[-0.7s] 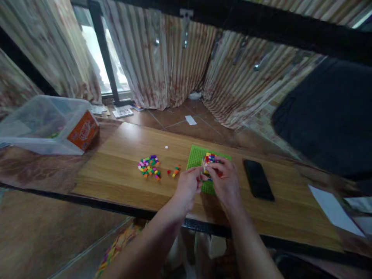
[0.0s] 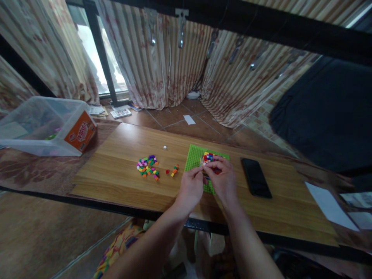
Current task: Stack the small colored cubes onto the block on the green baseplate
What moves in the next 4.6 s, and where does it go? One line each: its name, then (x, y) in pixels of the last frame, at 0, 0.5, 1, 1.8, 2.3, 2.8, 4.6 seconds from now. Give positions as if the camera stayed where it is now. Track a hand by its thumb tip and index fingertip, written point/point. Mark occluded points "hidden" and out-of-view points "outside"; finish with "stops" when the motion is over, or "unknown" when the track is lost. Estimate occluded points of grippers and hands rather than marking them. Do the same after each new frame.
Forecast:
left hand: (204, 173)/(210, 171) (190, 158)/(199, 163) (189, 153)/(200, 160) (199, 162)/(201, 168) (204, 166)/(207, 173) (203, 166)/(207, 174) (193, 154)/(204, 163)
right hand: (206, 166)/(205, 168) (216, 162)/(213, 163) (198, 174)/(193, 175) (221, 161)/(219, 161) (211, 169)/(205, 168) (208, 167)/(205, 168) (197, 173)/(193, 176)

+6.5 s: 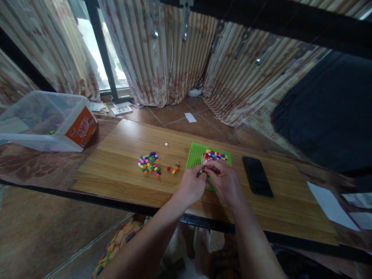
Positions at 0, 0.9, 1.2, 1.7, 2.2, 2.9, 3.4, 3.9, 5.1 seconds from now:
left hand: (207, 175)/(214, 173) (206, 176)/(214, 177) (206, 176)/(214, 175) (207, 176)/(214, 174) (184, 153)/(195, 156) (187, 152)/(204, 159) (203, 171)/(204, 167) (206, 173)/(211, 169) unknown
right hand: (207, 169)/(203, 169) (207, 168)/(202, 170) (208, 169)/(203, 170) (210, 169)/(206, 167) (207, 170)/(201, 167) (200, 170)/(195, 169) (213, 169)/(209, 168) (210, 168)/(208, 162) (210, 167)/(207, 170)

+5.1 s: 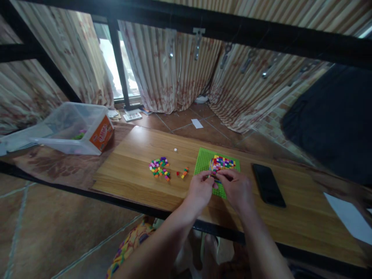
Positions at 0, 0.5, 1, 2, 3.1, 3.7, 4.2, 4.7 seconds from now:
bunch of small colored cubes: (160, 167) (160, 167) (153, 170) (156, 171) (161, 170) (169, 177) (158, 188) (157, 193)
right hand: (219, 172)/(217, 176) (170, 163)/(183, 153) (146, 176)/(147, 162) (154, 169)/(156, 168) (162, 160)/(164, 167) (169, 161)/(168, 170) (168, 161)/(155, 173) unknown

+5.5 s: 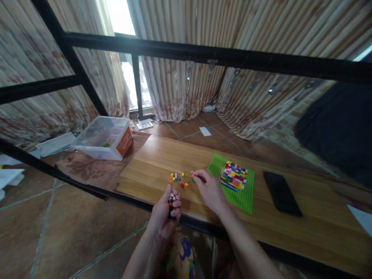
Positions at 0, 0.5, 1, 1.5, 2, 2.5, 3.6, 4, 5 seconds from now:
bunch of small colored cubes: (172, 203) (215, 183) (230, 191) (227, 191) (225, 191) (226, 192) (235, 200) (230, 196) (229, 197)
left hand: (171, 186)/(175, 192) (217, 168)/(219, 173) (236, 178)/(231, 187) (232, 175)/(232, 183) (229, 174)/(232, 183) (225, 178)/(236, 183) (247, 190)/(239, 191) (240, 186)/(235, 188) (239, 185)/(234, 187)
right hand: (194, 178)/(191, 178) (265, 182)/(260, 179) (258, 181)/(251, 177) (242, 182)/(240, 180) (240, 181)/(239, 180) (241, 182)/(237, 180) (241, 185)/(237, 187) (253, 182)/(246, 183) (242, 183)/(236, 183)

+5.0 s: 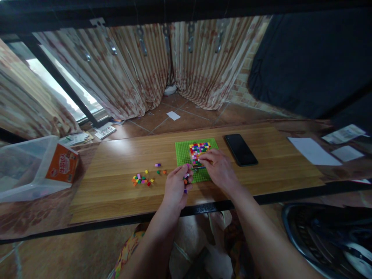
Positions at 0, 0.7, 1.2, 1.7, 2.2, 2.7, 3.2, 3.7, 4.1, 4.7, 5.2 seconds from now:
bunch of small colored cubes: (187, 180) (189, 179) (191, 181) (189, 179) (190, 180) (188, 180) (189, 182) (190, 179) (190, 182) stops
left hand: (192, 165)/(191, 167) (194, 167)/(194, 169) (197, 167)/(194, 171) (191, 163)/(195, 168) (190, 162)/(196, 170) (186, 167)/(194, 167) (193, 173)/(194, 167) (193, 162)/(195, 169) (195, 163)/(194, 172) (200, 166)/(200, 174) (196, 165)/(197, 171)
right hand: (200, 159)/(196, 161) (198, 158)/(196, 162) (195, 165)/(189, 167) (205, 157)/(202, 159) (200, 159)/(196, 159) (201, 157)/(198, 157) (200, 157)/(198, 157) (199, 158)/(197, 160) (193, 170)/(189, 170) (199, 168)/(198, 173) (204, 156)/(202, 157)

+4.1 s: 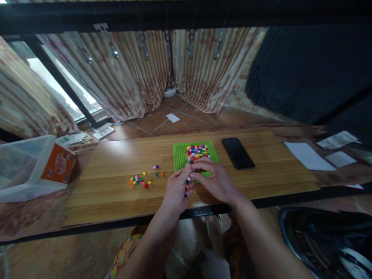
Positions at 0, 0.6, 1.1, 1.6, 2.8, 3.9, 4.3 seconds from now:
right hand: (191, 173)/(188, 172) (197, 171)/(196, 176) (202, 159)/(201, 159) (199, 158)/(199, 159) (199, 156)/(201, 158) (202, 162)/(201, 163) (199, 161)/(198, 162)

